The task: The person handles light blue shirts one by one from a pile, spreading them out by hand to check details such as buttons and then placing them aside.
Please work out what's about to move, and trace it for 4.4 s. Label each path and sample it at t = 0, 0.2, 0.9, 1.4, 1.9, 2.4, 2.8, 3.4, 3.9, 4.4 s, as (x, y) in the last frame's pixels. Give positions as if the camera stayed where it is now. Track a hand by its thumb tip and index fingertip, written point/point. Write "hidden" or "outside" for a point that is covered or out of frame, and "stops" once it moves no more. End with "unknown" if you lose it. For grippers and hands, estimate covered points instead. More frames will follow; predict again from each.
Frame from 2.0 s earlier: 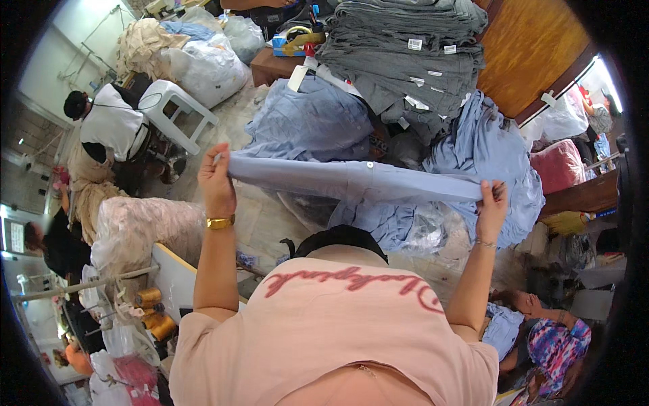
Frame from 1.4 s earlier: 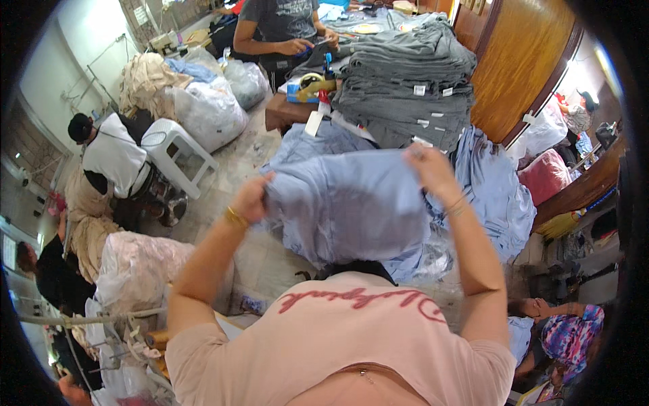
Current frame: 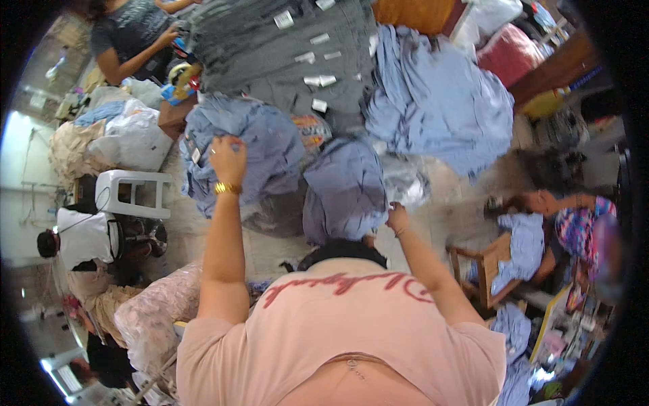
light blue polo shirt: (345, 191) (340, 186) (345, 146) (318, 155) (319, 172) (322, 200) (315, 210) (344, 197) (343, 200) (343, 204)
small dark thread snips: hidden hidden hidden hidden hidden hidden (366, 189) (389, 203) (384, 204) (373, 212)
left hand: (246, 146)/(239, 142) (291, 175)/(289, 170) (316, 64)/(331, 51) (179, 74)/(197, 65) (267, 190)/(280, 163) (295, 198)/(314, 185) (313, 197)/(320, 192) (334, 177)/(343, 176) (333, 178)/(341, 177) (336, 184)/(346, 184)
right hand: (388, 210)/(392, 202) (379, 200)/(386, 195) (358, 134)/(365, 113) (404, 125)/(402, 115) (368, 47)/(356, 33) (345, 109)/(341, 96) (356, 198)/(356, 181) (380, 191)/(380, 195) (377, 211)/(383, 197) (367, 217)/(374, 204)

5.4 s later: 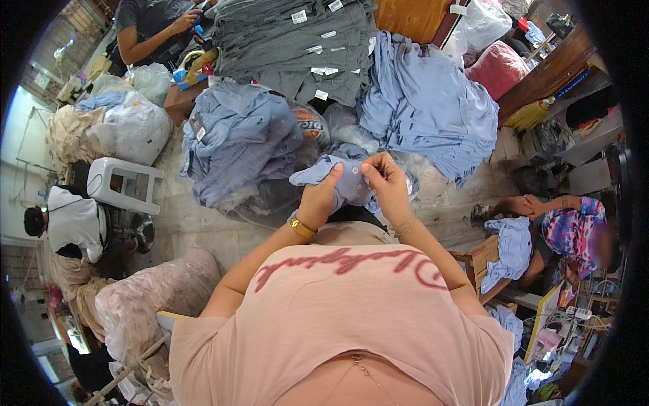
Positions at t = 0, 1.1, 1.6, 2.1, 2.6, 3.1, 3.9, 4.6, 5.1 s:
light blue polo shirt: (340, 181) (337, 177) (311, 192) (305, 185) (301, 185) (306, 192) (301, 192) (317, 190) (330, 191)
small dark thread snips: (373, 178) (372, 177) (337, 169) (338, 173) (341, 179) (347, 173) (339, 194) (368, 182) (459, 160)
left hand: (338, 168)/(345, 167) (328, 163)/(344, 163) (302, 179)/(316, 176) (295, 174)/(310, 170) (279, 175)/(298, 169) (304, 187)/(308, 178) (306, 184)/(308, 183) (313, 178)/(316, 177) (322, 179)/(328, 175)
right hand: (364, 169)/(364, 169) (362, 171)/(368, 172) (327, 163)/(329, 159) (326, 173)/(328, 163) (331, 176)/(332, 181) (339, 175)/(344, 167) (334, 199)/(342, 193) (355, 175)/(355, 178) (440, 155)/(440, 153)

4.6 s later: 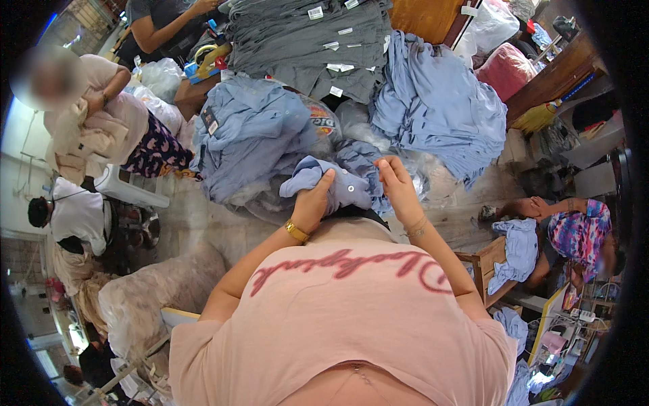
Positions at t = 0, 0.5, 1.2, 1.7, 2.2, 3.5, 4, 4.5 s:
light blue polo shirt: (335, 185) (346, 187) (342, 159) (357, 174) (372, 146) (365, 126) (339, 180) (332, 183)
small dark thread snips: (385, 178) (472, 160) hidden hidden hidden (488, 147) (417, 205) (404, 209)
left hand: (331, 172)/(334, 172) (339, 174)/(345, 171) (297, 142)/(293, 137) (329, 170)/(332, 171) (315, 122)/(332, 119) (232, 102)/(237, 90) (259, 176)/(269, 177) (245, 156)/(258, 152)
right hand: (373, 170)/(372, 174) (455, 154)/(455, 152) (389, 176)/(390, 180) (405, 172)/(406, 172) (430, 150)/(429, 155) (490, 144)/(484, 147) (417, 194)/(418, 199) (402, 198)/(403, 207)

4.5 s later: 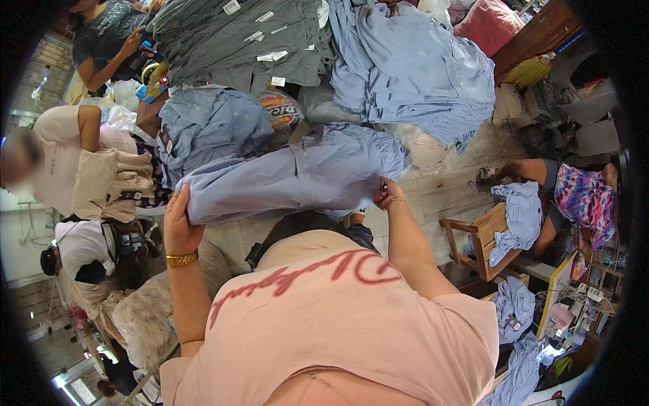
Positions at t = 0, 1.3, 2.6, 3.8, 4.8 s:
light blue polo shirt: (289, 181) (320, 118) (324, 143) (323, 170) (341, 152)
small dark thread snips: (383, 188) (470, 143) (467, 147) (432, 193) (459, 161)
left hand: (182, 186)/(195, 176) (201, 161)/(201, 157) (203, 154)/(201, 145) (242, 208)/(249, 202) (324, 165)/(324, 161)
right hand: (380, 176)/(382, 186) (456, 141)/(456, 139) (474, 128)/(471, 124) (431, 195)/(431, 189) (451, 155)/(451, 151)

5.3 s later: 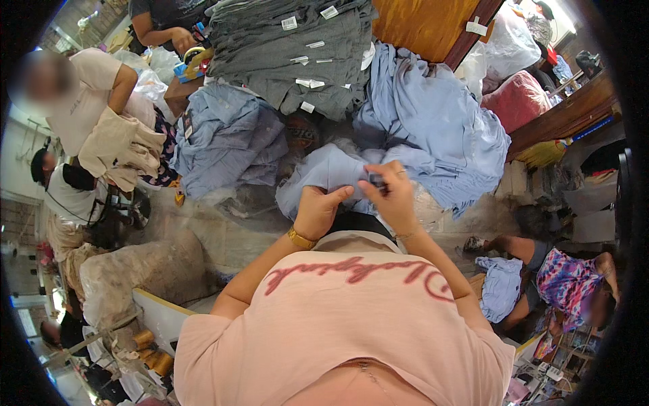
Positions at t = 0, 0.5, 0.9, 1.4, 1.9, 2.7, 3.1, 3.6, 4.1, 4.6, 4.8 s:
light blue polo shirt: (330, 175) (331, 174) (326, 179) (315, 184) (312, 189) (312, 192) (311, 191) (314, 186) (318, 175) (321, 183) (322, 191)
small dark thread snips: (377, 183) (381, 179) (376, 190) (361, 204) (348, 215) (338, 214) (336, 212) (384, 225) (417, 260) (409, 264) (398, 273)
left hand: (351, 191)/(347, 164) (350, 190)/(346, 167) (348, 192)/(346, 171) (329, 195)/(331, 173) (328, 216)/(332, 195) (321, 212)/(324, 193) (320, 212)/(323, 203) (293, 184)/(301, 166) (283, 145)/(296, 133) (299, 163)/(305, 147) (304, 170)/(307, 152)
right hand: (370, 178)/(372, 174) (364, 173)/(364, 170) (359, 187)/(359, 180) (346, 200)/(346, 193) (336, 209)/(337, 204) (330, 220)/(340, 211) (327, 219)/(337, 214) (371, 219)/(377, 220) (409, 252)/(412, 252) (405, 255)/(405, 254) (395, 260)/(396, 262)

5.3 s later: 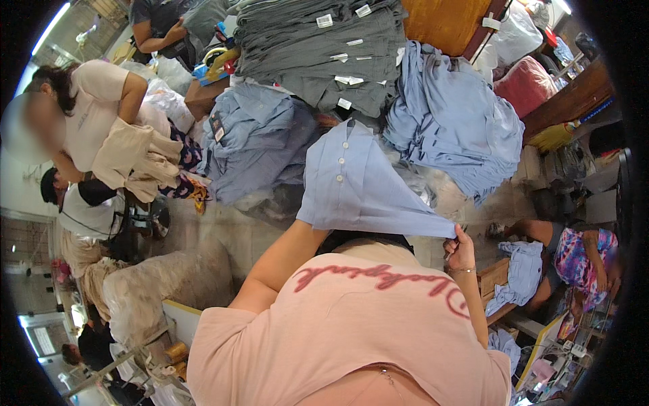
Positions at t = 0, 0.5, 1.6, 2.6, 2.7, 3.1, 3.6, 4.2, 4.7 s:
light blue polo shirt: (360, 188) (380, 176) (408, 119) (239, 133) (263, 136) (291, 126) stops
light blue polo shirt: hidden hidden hidden (367, 193) (367, 193) (367, 199) (376, 188) (372, 140) (398, 112)
small dark thread snips: (452, 248) (520, 171) hidden (411, 225) (422, 222) (393, 218) (392, 143) (393, 184) (503, 81)
left hand: (356, 178)/(352, 157) (316, 168)/(320, 156) (349, 147)/(349, 121) (253, 85)/(252, 67) (266, 100)/(261, 84) (276, 127)/(261, 107) (385, 158)/(390, 141) (364, 84)/(368, 83) (308, 83)/(312, 53)
right hand: (459, 225)/(456, 232) (533, 145)/(531, 148) unknown

